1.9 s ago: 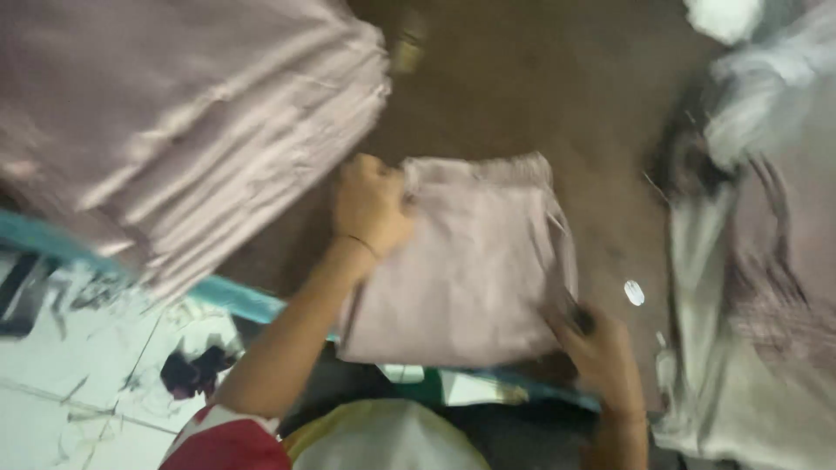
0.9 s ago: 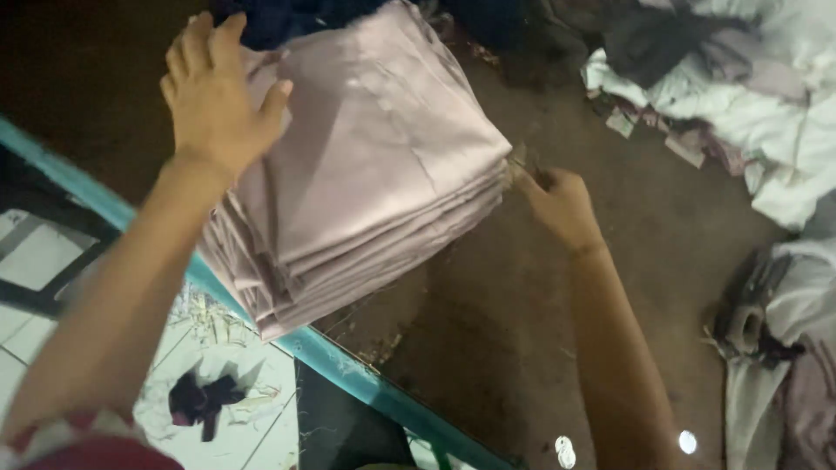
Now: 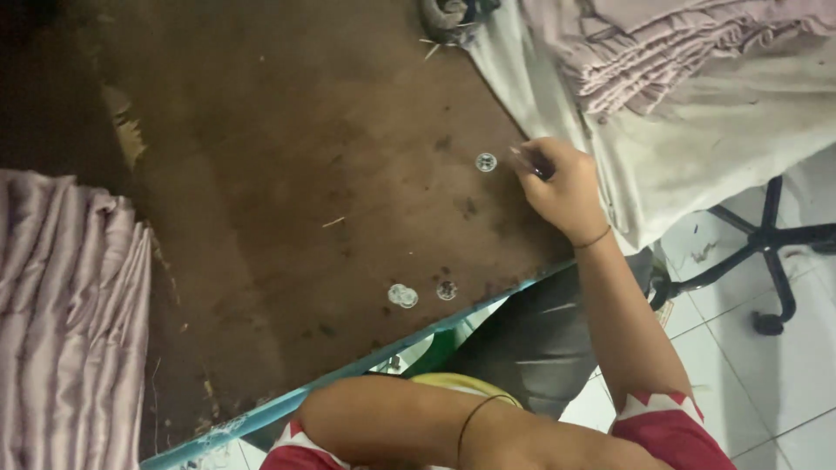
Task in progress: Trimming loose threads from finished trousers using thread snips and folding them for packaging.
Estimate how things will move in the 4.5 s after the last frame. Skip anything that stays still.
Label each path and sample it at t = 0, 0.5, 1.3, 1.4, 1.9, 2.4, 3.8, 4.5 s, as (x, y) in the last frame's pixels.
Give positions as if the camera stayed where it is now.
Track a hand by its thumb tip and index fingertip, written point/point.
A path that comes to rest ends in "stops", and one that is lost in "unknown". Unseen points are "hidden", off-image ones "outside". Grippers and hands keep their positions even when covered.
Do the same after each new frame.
pink elastic-waist trousers: (647, 20) (647, 20) outside outside outside outside (271, 157) (263, 169)
thread snips: (533, 162) (492, 186) (487, 195) (485, 198) (517, 188) outside (454, 109) (400, 175)
left hand: (649, 381)/(669, 365) (658, 325)/(700, 310) (554, 66)/(587, 31) (570, 46)/(593, 27) outside outside (217, 276)/(185, 226) (249, 264)/(221, 229)
right hand: (514, 159)/(517, 147) (497, 198)/(497, 172) (495, 212)/(503, 189) (495, 213)/(503, 189) (521, 188)/(522, 185) (727, 24)/outside (422, 130)/(446, 118) (389, 189)/(378, 161)

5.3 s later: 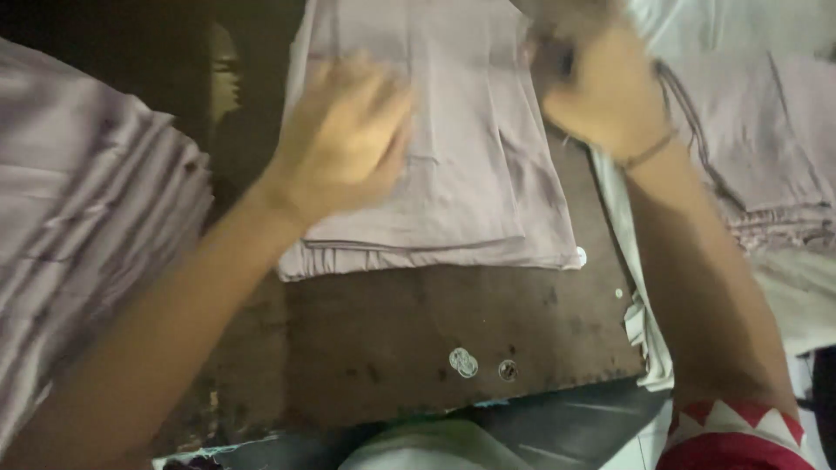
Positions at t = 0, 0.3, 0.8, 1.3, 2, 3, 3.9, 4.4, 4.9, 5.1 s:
pink elastic-waist trousers: (438, 137) (411, 147) (421, 146) (423, 146) (426, 150) (423, 117) (426, 141) (428, 160) stops
thread snips: (555, 59) (480, 215) (479, 211) (453, 209) (456, 200) (443, 213) (442, 216) (544, 190) (513, 213) (531, 195)
left hand: (399, 154)/(398, 154) (396, 247)/(393, 223) (400, 198)/(401, 197) (398, 192)/(415, 168) (406, 184)/(423, 191) (385, 204)/(384, 200) (418, 201)/(420, 200) (308, 325)/(256, 358) (347, 226)/(348, 216) (346, 215)/(351, 207)
right hand: (545, 97)/(516, 91) (466, 230)/(452, 206) (474, 222)/(460, 181) (424, 216)/(429, 194) (439, 204)/(435, 200) (433, 230)/(430, 205) (435, 220)/(434, 205) (506, 213)/(516, 193) (515, 229)/(501, 209) (514, 211)/(509, 199)

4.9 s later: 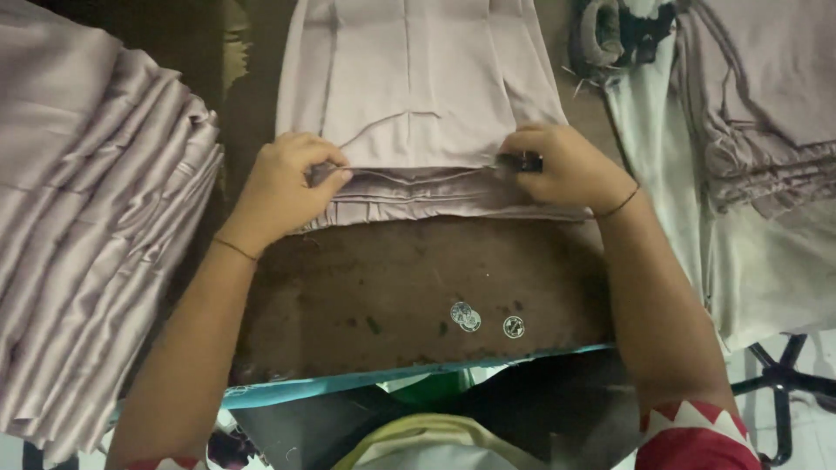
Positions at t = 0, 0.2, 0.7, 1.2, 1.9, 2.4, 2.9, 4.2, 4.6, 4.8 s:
pink elastic-waist trousers: (421, 104) (422, 106) (418, 101) (414, 87) (414, 102) (415, 105) (419, 98) (424, 104) (419, 113) (417, 110)
thread snips: (519, 162) (536, 139) (540, 95) (551, 115) (474, 151) (473, 153) (500, 154) (504, 157) (499, 162) (490, 163)
left hand: (347, 179)/(347, 168) (340, 159)/(345, 153) (347, 114)/(347, 112) (353, 147)/(366, 125) (450, 175)/(448, 160) (448, 163)/(443, 158) (455, 192)/(458, 161) (462, 166)/(461, 162) (466, 159)/(462, 158) (467, 159)/(465, 157)
right hand: (521, 179)/(506, 158) (518, 159)/(512, 146) (520, 119)/(521, 114) (519, 131)/(511, 112) (493, 148)/(474, 144) (486, 162)/(479, 158) (505, 160)/(496, 167) (500, 153)/(499, 166) (486, 174)/(488, 168) (483, 177)/(488, 166)

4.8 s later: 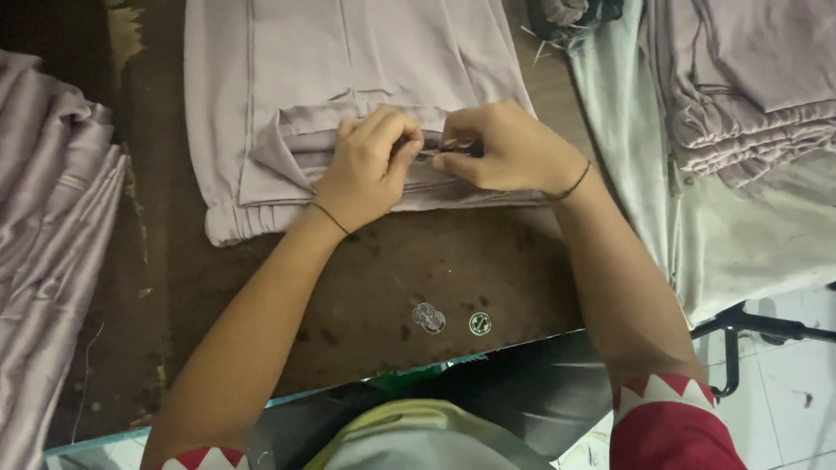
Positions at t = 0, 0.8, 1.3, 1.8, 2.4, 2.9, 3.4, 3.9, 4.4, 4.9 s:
pink elastic-waist trousers: (359, 89) (360, 89) (351, 82) (343, 74) (344, 78) (335, 81) (337, 82) (344, 88) (331, 97) (347, 75)
thread snips: (448, 148) (472, 148) (468, 131) (444, 140) (442, 143) (406, 172) (410, 163) (399, 157) (442, 142) (486, 146)
left hand: (421, 144)/(418, 142) (115, 352)/(110, 361) (326, 169)/(338, 154) (359, 170)/(350, 164) (334, 154)/(331, 147) (337, 149)/(330, 142) (338, 152)/(332, 146) (349, 169)/(339, 163) (276, 125)/(284, 130) (272, 167)/(289, 149)
right hand: (441, 165)/(445, 150) (457, 172)/(455, 160) (444, 162)/(438, 133) (426, 152)/(413, 131) (432, 158)/(422, 138) (384, 191)/(377, 152) (388, 180)/(381, 153) (393, 182)/(385, 151) (432, 150)/(417, 141) (467, 174)/(452, 146)

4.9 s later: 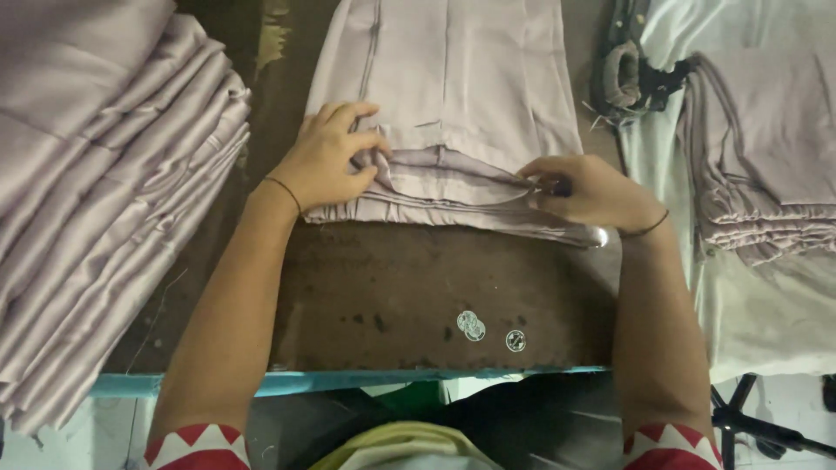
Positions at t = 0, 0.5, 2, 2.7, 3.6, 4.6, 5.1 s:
thread snips: (549, 187) (575, 138) (548, 145) (492, 150) (490, 165) (482, 171) (483, 175)
left hand: (368, 169)/(385, 159) (334, 95)/(337, 53) (422, 160)/(424, 153) (442, 177)/(442, 163) (445, 177)/(444, 166) (444, 155)/(447, 152) (439, 139)/(441, 144)
right hand: (529, 207)/(518, 183) (553, 128)/(564, 86) (522, 151)/(532, 127) (480, 155)/(488, 127) (482, 174)/(482, 150) (474, 180)/(467, 161) (478, 187)/(473, 161)

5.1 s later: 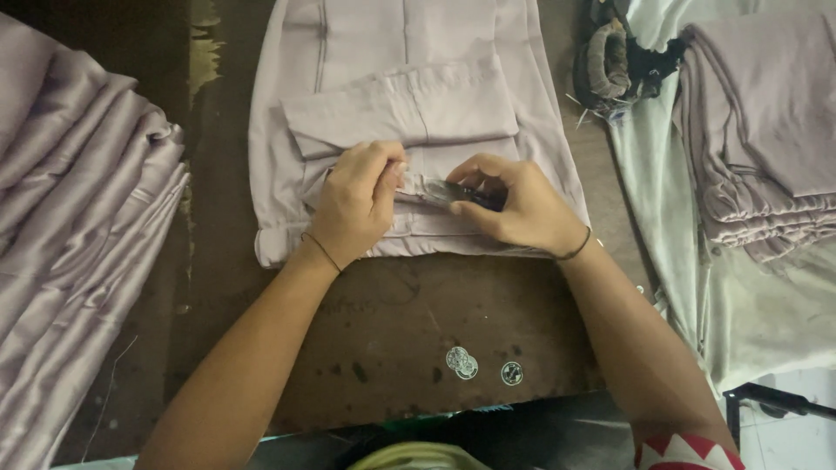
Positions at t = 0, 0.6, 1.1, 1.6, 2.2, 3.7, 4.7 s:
pink elastic-waist trousers: (411, 120) (413, 121) (429, 131) (434, 120) (416, 123) (426, 138) (443, 108)
thread snips: (461, 193) (464, 192) (503, 174) (517, 171) (520, 160) (496, 199) (489, 164)
left hand: (405, 163)/(408, 167) (370, 158)/(373, 158) (181, 461)/(190, 436) (473, 208)/(471, 184) (471, 207)/(466, 200) (464, 168)/(466, 171) (446, 191)/(459, 162)
right hand: (456, 208)/(449, 178) (461, 205)/(451, 174) (481, 178)/(472, 152) (509, 152)/(500, 134) (515, 140)/(507, 126) (504, 211)/(501, 202) (484, 175)/(478, 153)

